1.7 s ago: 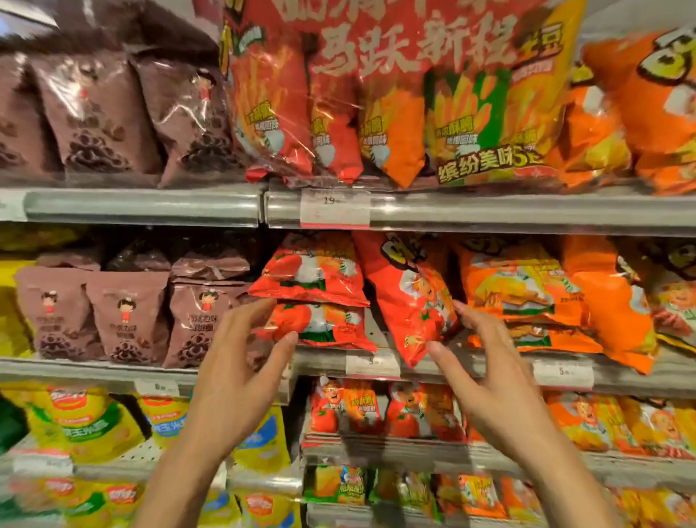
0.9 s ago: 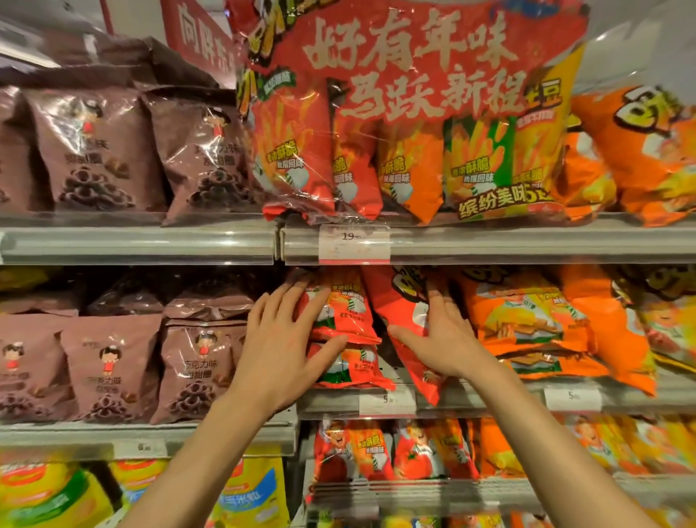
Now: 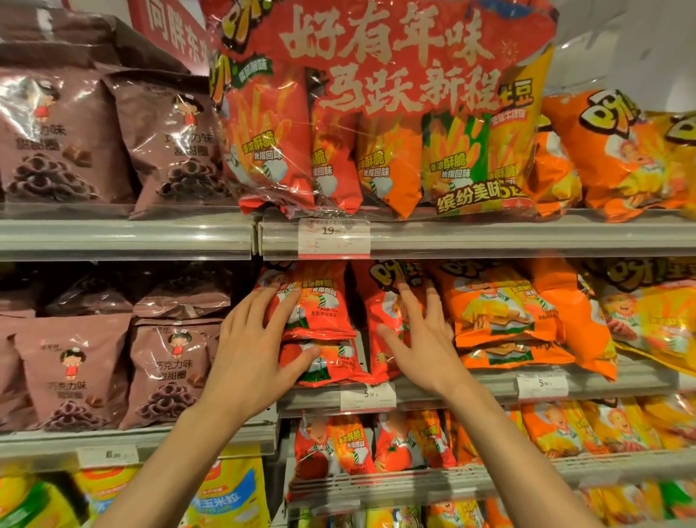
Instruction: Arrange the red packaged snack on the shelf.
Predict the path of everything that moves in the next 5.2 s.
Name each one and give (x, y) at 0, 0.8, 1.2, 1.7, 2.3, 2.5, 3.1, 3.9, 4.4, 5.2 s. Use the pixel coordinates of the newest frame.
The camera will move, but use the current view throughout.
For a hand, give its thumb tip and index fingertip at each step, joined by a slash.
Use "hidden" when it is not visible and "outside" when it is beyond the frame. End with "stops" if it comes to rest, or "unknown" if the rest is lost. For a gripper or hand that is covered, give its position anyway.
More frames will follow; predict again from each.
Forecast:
red potato snack bag: (310, 302) (309, 302) (311, 302) (299, 305) (297, 318) (294, 320) (225, 332) (222, 331) (242, 331) (244, 331)
red potato snack bag: (324, 364) (324, 364) (324, 364) (324, 364) (324, 364) (324, 364) (321, 339) (317, 310) (328, 304) (327, 300)
left hand: (316, 347)/(292, 290) (315, 348)/(293, 292) (311, 339)/(291, 281) (262, 297)/(256, 284) (272, 304)/(262, 291) (269, 299)/(256, 285) (189, 318)/(178, 297) (193, 324)/(174, 295) (211, 328)/(193, 297) (217, 327)/(199, 295)
right hand: (381, 324)/(402, 281) (385, 326)/(401, 297) (385, 312)/(396, 293) (328, 283)/(349, 282) (339, 301)/(339, 299) (362, 290)/(370, 292) (318, 315)/(353, 310) (318, 307)/(349, 298) (322, 324)/(338, 296) (319, 336)/(326, 295)

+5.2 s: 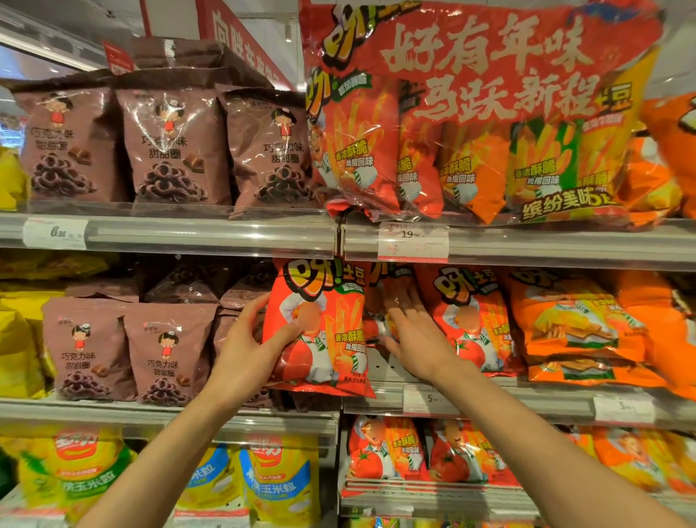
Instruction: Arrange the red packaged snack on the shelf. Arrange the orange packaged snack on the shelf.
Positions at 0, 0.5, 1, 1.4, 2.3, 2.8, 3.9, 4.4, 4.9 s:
red potato snack bag: (319, 327) (329, 328) (378, 327) (382, 320) stops
left hand: (300, 321)/(282, 290) (307, 325)/(289, 294) (366, 327)/(337, 294) (375, 316)/(344, 284) (372, 351)/(357, 307) (360, 392)/(354, 359) (580, 390)/(561, 369) (584, 318)/(535, 298) (598, 322)/(541, 295)
right hand: (382, 337)/(389, 298) (429, 334)/(438, 293) (420, 333)/(431, 292) (408, 336)/(421, 298) (412, 353)/(418, 312) (461, 413)/(464, 390) outside outside (673, 324)/(681, 299)

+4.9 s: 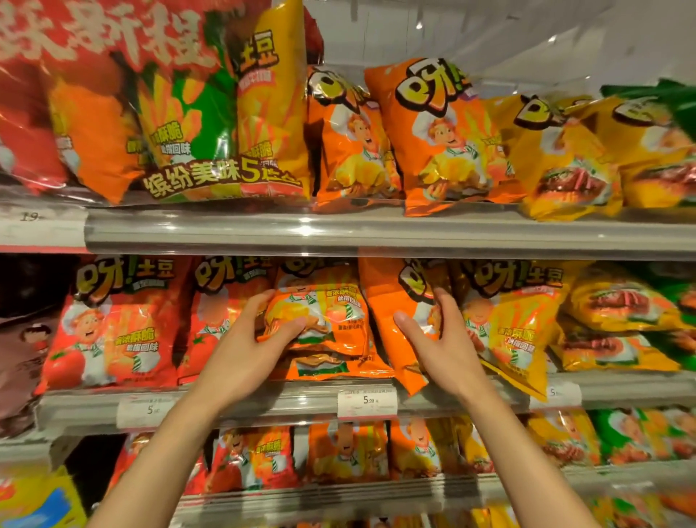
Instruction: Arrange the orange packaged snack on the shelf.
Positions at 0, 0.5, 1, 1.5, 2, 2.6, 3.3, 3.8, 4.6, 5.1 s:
orange potato snack bag: (405, 318) (415, 313) (433, 313) (427, 312) (438, 314) stops
orange potato snack bag: (318, 308) (320, 310) (319, 310) (319, 311) (329, 310) (289, 325) (233, 335) (230, 335) (234, 335) (240, 335)
orange potato snack bag: (329, 366) (329, 366) (329, 366) (329, 366) (329, 366) (358, 332) (335, 317) (337, 303) (336, 302) (337, 295)
left hand: (302, 316)/(276, 285) (307, 320)/(281, 288) (306, 323)/(283, 290) (301, 318)/(282, 290) (308, 309)/(289, 272) (267, 312)/(233, 266) (206, 331)/(180, 282) (209, 329)/(181, 278) (212, 330)/(187, 279) (218, 332)/(192, 279)
right hand: (400, 313)/(435, 285) (401, 309)/(457, 284) (422, 308)/(469, 290) (413, 317)/(437, 288) (386, 309)/(396, 286) (350, 315)/(354, 295) (330, 330)/(372, 296) (336, 312)/(380, 280) (329, 331)/(353, 292) (335, 317)/(357, 294)

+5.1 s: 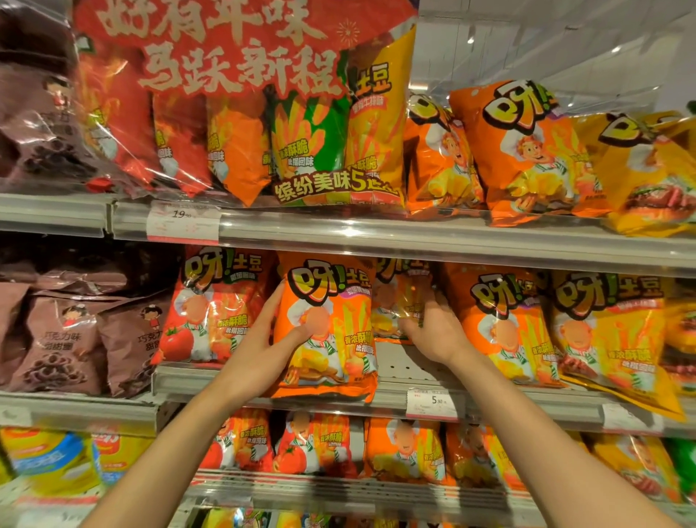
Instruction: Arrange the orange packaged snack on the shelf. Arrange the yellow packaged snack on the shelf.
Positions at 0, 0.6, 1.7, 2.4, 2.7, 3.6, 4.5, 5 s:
orange potato snack bag: (326, 327) (396, 315) (409, 318) stops
yellow potato snack bag: (611, 335) (611, 335) (611, 335) (611, 335) (611, 335) (611, 335) (611, 329) (632, 327)
left hand: (315, 321)/(290, 274) (391, 307)/(355, 271) (346, 332)/(332, 293) (382, 398)/(376, 370) (434, 446)/(430, 417) (624, 393)/(604, 370) (553, 372)/(542, 347) (633, 334)/(582, 301)
right hand: (401, 320)/(422, 300) (417, 320)/(445, 290) (398, 332)/(432, 294) (497, 421)/(495, 399) (564, 477)/(556, 458) outside (653, 355)/(653, 345) outside/(659, 339)

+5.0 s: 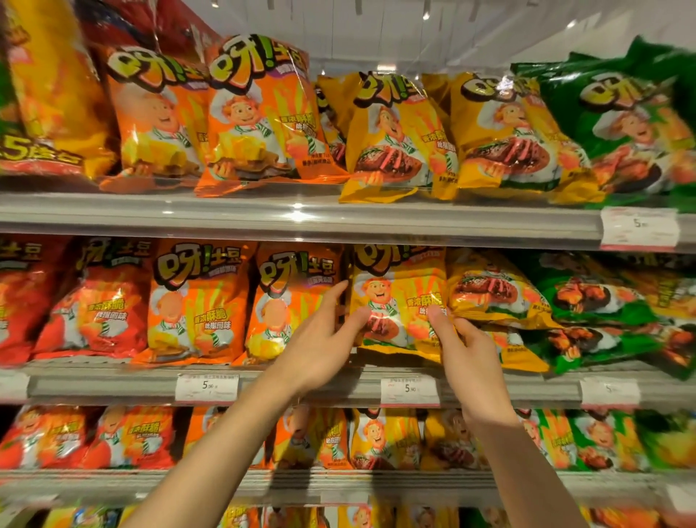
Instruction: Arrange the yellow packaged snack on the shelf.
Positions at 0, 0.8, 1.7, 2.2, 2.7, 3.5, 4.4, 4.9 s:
yellow potato snack bag: (398, 299) (378, 302) (384, 303) (391, 293) stops
yellow potato snack bag: (495, 290) (495, 290) (495, 290) (483, 289) (482, 295) (474, 306) (465, 326) (391, 330)
yellow potato snack bag: (506, 351) (506, 351) (506, 351) (506, 351) (506, 351) (506, 351) (476, 325) (462, 313)
left hand: (369, 307)/(350, 275) (373, 308)/(335, 264) (368, 323)/(348, 295) (473, 280)/(438, 262) (481, 293)/(458, 264) (462, 298)/(456, 276) (476, 308)/(421, 257) (398, 316)/(350, 256)
right hand: (434, 303)/(427, 310) (397, 334)/(420, 299) (409, 345)/(406, 316) (547, 303)/(536, 300) (553, 302)/(555, 279) (512, 294)/(531, 278) (522, 311)/(521, 290) (472, 305)/(484, 287)

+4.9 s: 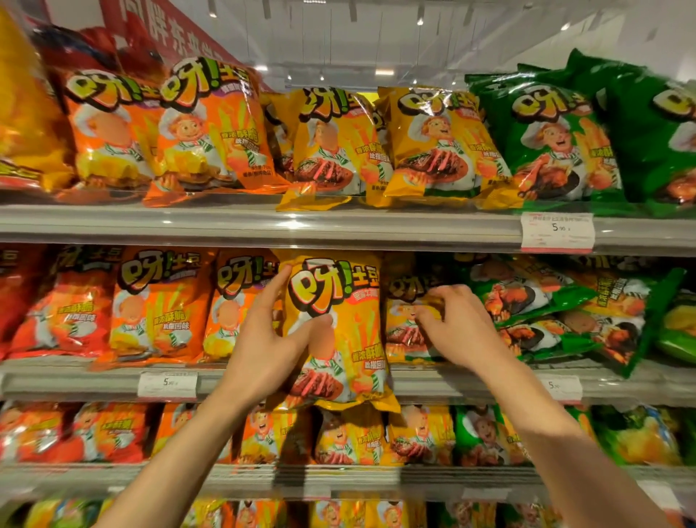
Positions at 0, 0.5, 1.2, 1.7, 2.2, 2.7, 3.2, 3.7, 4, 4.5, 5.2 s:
yellow potato snack bag: (335, 330) (319, 326) (320, 325) (321, 326) (326, 328) (334, 329) (334, 328) (365, 340) (413, 323) (420, 305) (420, 307)
yellow potato snack bag: (413, 314) (411, 309) (416, 300) (412, 295) (410, 297) (420, 298) (415, 293) (428, 290) hidden hidden hidden
left hand: (328, 316)/(290, 260) (305, 308)/(272, 255) (306, 306)/(273, 255) (310, 305)/(278, 256) (316, 309)/(285, 257) (324, 310)/(297, 259) (324, 312)/(296, 261) (352, 331)/(325, 274) (362, 314)/(346, 278) (346, 341)/(333, 293) (345, 343)/(343, 311)
right hand: (415, 306)/(431, 289) (390, 315)/(438, 291) (401, 297)/(446, 279) (394, 327)/(427, 295) (409, 325)/(413, 289) (470, 325)/(470, 297) (415, 317)/(417, 281) (389, 327)/(387, 306) (429, 297)/(431, 280) (444, 285)/(455, 279) (394, 333)/(427, 287)

